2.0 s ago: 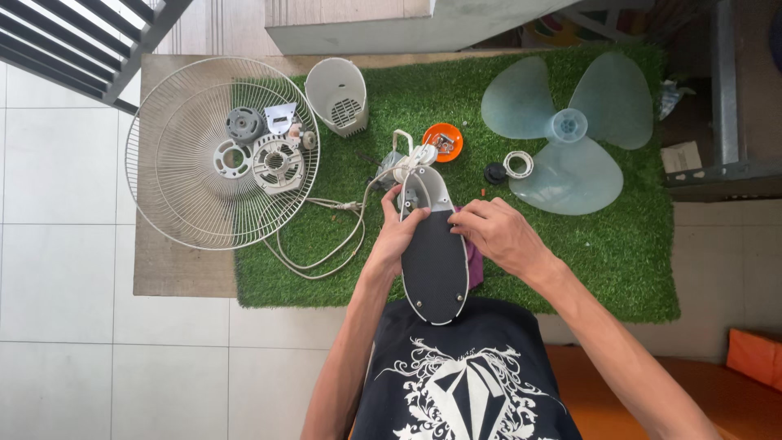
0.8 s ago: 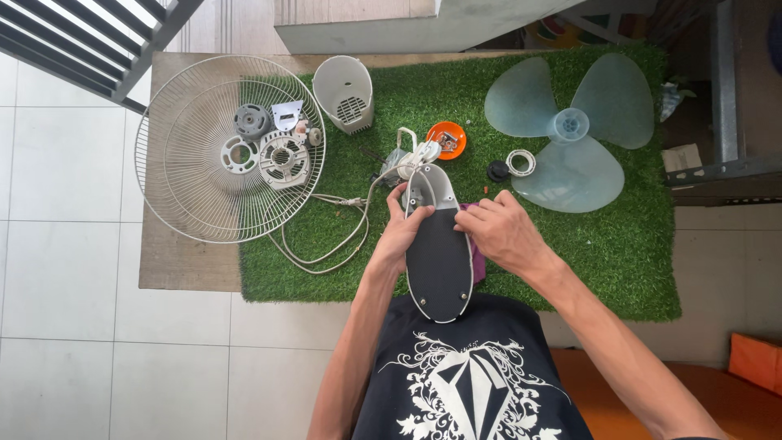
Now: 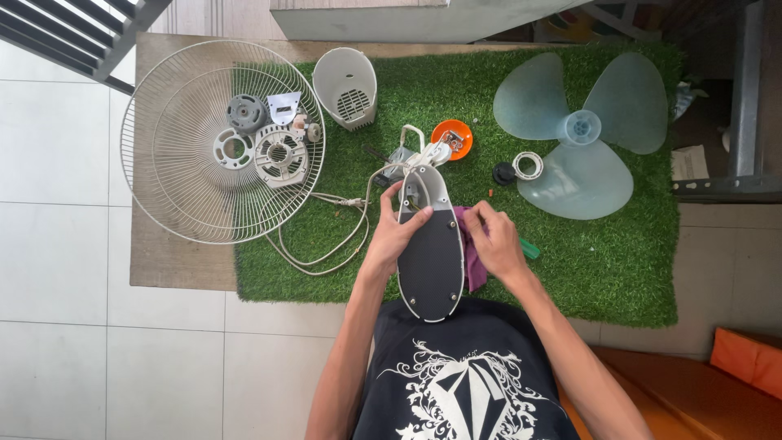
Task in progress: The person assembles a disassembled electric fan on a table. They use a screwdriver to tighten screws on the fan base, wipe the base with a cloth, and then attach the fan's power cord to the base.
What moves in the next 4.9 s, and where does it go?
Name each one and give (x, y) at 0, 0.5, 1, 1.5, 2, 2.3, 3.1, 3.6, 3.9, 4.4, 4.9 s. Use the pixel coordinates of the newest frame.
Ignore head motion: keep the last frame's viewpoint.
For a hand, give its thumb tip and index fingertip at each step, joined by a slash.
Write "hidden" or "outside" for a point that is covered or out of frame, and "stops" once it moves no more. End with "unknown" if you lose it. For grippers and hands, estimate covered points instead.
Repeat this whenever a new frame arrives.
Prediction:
white fan base with black bottom plate: (429, 247) (429, 249) (422, 246) (415, 245) (417, 248) (418, 249) (421, 242) (418, 251) (416, 262) (405, 255) (406, 252)
small metal screw: hidden hidden hidden hidden hidden (442, 153) (463, 195) (416, 233) (390, 241) (389, 224) (396, 220)
left hand: (429, 212)/(403, 185) (421, 205)/(400, 187) (408, 206)/(382, 182) (404, 205)/(381, 181) (405, 207)/(383, 184) (408, 208)/(386, 183) (399, 218)/(392, 184) (391, 239)/(393, 191) (397, 246)/(397, 197) (390, 240)/(398, 189) (390, 232)/(407, 185)
right hand: (463, 213)/(471, 221) (452, 153)/(444, 153) (435, 173)/(428, 159) (448, 155)/(452, 147) (447, 155)/(451, 154) (449, 160)/(454, 154) (469, 205)/(470, 193) (429, 247)/(425, 236) (400, 247)/(396, 237) (398, 234)/(397, 222) (402, 230)/(403, 218)

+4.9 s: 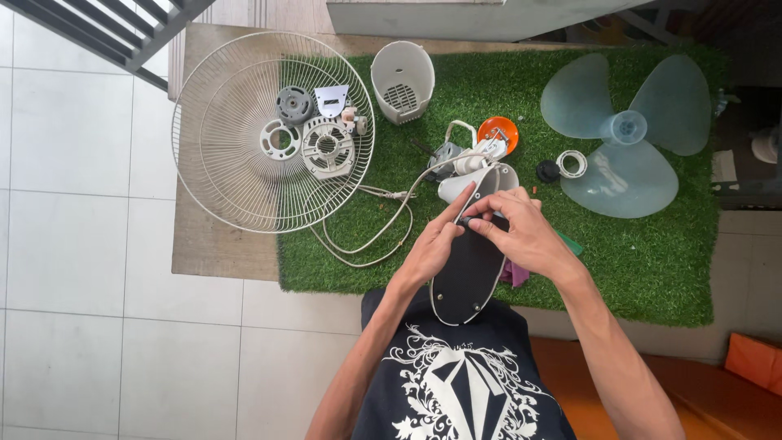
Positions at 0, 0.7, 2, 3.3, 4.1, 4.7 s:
white fan base with black bottom plate: (470, 251) (468, 248) (472, 246) (471, 248) (493, 241) (488, 238)
green-handled screwdriver: (567, 243) (567, 243) (567, 243) (567, 243) (544, 228) (615, 222)
small metal screw: (464, 218) (460, 214) (459, 213) (456, 208) (453, 198) (453, 198)
left hand: (455, 229)/(473, 184) (453, 225)/(470, 178) (446, 206)/(470, 182) (449, 208)/(472, 183) (470, 214)/(464, 181) (455, 213)/(458, 176)
right hand: (471, 228)/(470, 216) (465, 223)/(467, 213) (463, 224)/(476, 214) (460, 224)/(467, 216) (552, 248)/(565, 235) (665, 235)/(663, 210)

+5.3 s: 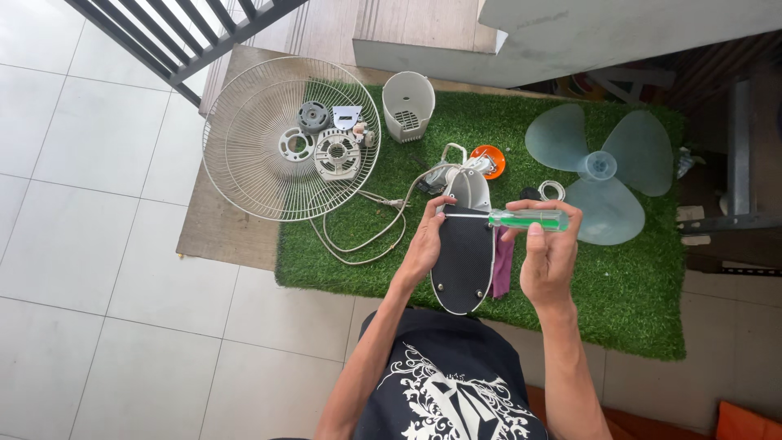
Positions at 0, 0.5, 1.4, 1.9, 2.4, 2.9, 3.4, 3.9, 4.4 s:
green-handled screwdriver: (510, 218) (489, 201) (465, 172) (468, 173) (458, 171) (457, 172) (465, 171) (466, 177) (461, 180)
right hand: (536, 221)/(540, 206) (484, 198)/(510, 179) (446, 177)/(468, 148) (455, 166)/(472, 145) (453, 170)/(458, 147) (452, 179)/(452, 153) (458, 176)/(461, 147) (451, 173)/(467, 153) (443, 183)/(463, 167)

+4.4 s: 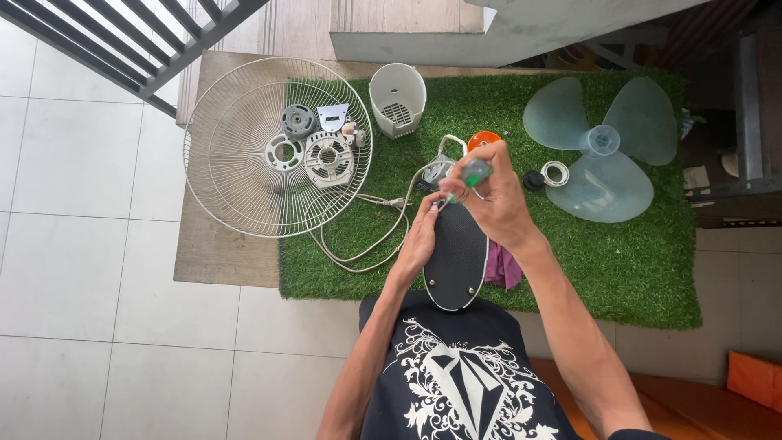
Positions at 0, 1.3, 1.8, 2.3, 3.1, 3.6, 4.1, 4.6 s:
white fan base with black bottom plate: (456, 243) (455, 246) (455, 247) (459, 241) (478, 247) stops
green-handled screwdriver: (466, 181) (478, 194) (469, 205) (508, 204) (589, 222) (578, 218) (561, 206) (563, 198)
left hand: (433, 207)/(447, 195) (430, 216)/(446, 198) (430, 218)/(444, 197) (430, 217)/(439, 196) (443, 227)/(444, 192) stops
right hand: (446, 185)/(465, 166) (468, 195)/(474, 171) (450, 213)/(464, 185) (508, 200)/(527, 180) (596, 222)/(623, 205) (581, 223)/(604, 196) (568, 202)/(575, 184) (574, 196)/(574, 164)

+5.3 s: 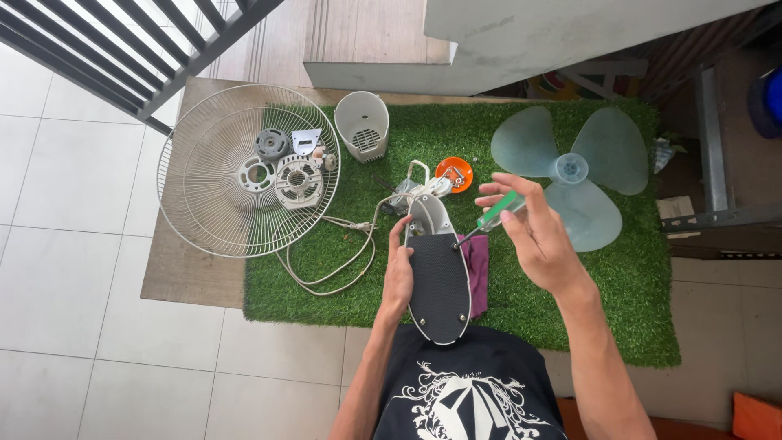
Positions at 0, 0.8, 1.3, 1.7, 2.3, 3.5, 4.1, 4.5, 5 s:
green-handled screwdriver: (494, 218) (484, 219) (486, 223) (495, 221) (500, 225) (490, 227) (485, 229) (492, 225) (490, 236)
left hand: (405, 249)/(409, 216) (408, 251)/(412, 218) (405, 250)/(410, 217) (443, 254)/(414, 215) (439, 256)/(411, 219) (415, 251)/(429, 249) (454, 261)/(429, 256) stops
right hand: (502, 212)/(502, 177) (479, 214)/(483, 182) (484, 213)/(503, 191) (505, 219)/(507, 192) (507, 221)/(531, 179) (499, 226)/(499, 194) (483, 236)/(490, 205) (480, 220)/(500, 180) (476, 241)/(492, 215)

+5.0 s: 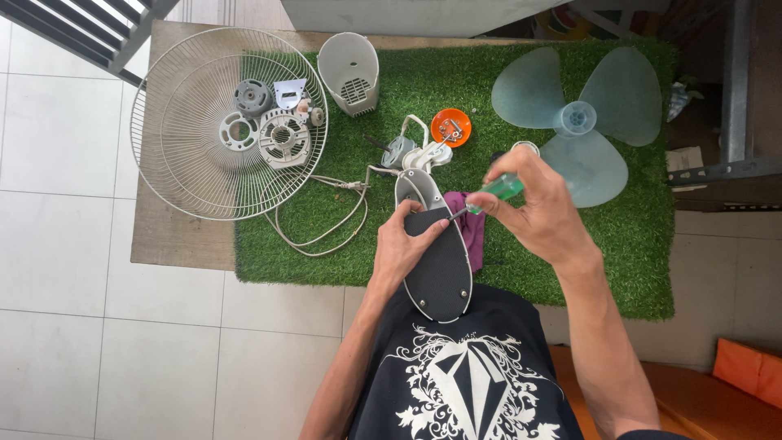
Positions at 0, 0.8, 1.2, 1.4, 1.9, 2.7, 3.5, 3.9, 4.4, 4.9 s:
white fan base with black bottom plate: (434, 248) (434, 249) (435, 249) (435, 250) (437, 251) (430, 217) (421, 199) (428, 204) stops
green-handled screwdriver: (486, 198) (481, 198) (481, 196) (484, 199) (485, 203) (475, 241) (469, 253) (491, 259) (456, 229) (421, 221)
left hand: (446, 224)/(423, 215) (446, 226)/(428, 216) (448, 226)/(431, 217) (448, 227)/(432, 216) (450, 230)/(432, 216) (409, 182)/(411, 169) (407, 237)/(393, 185) (414, 241)/(399, 189) stops
right hand: (470, 203)/(489, 174) (466, 193)/(492, 184) (484, 204)/(487, 173) (471, 198)/(498, 174) (457, 186)/(500, 195) (454, 245)/(457, 235) (455, 223)/(452, 226) (579, 214)/(554, 248) (505, 185)/(502, 218) (438, 210)/(435, 193)

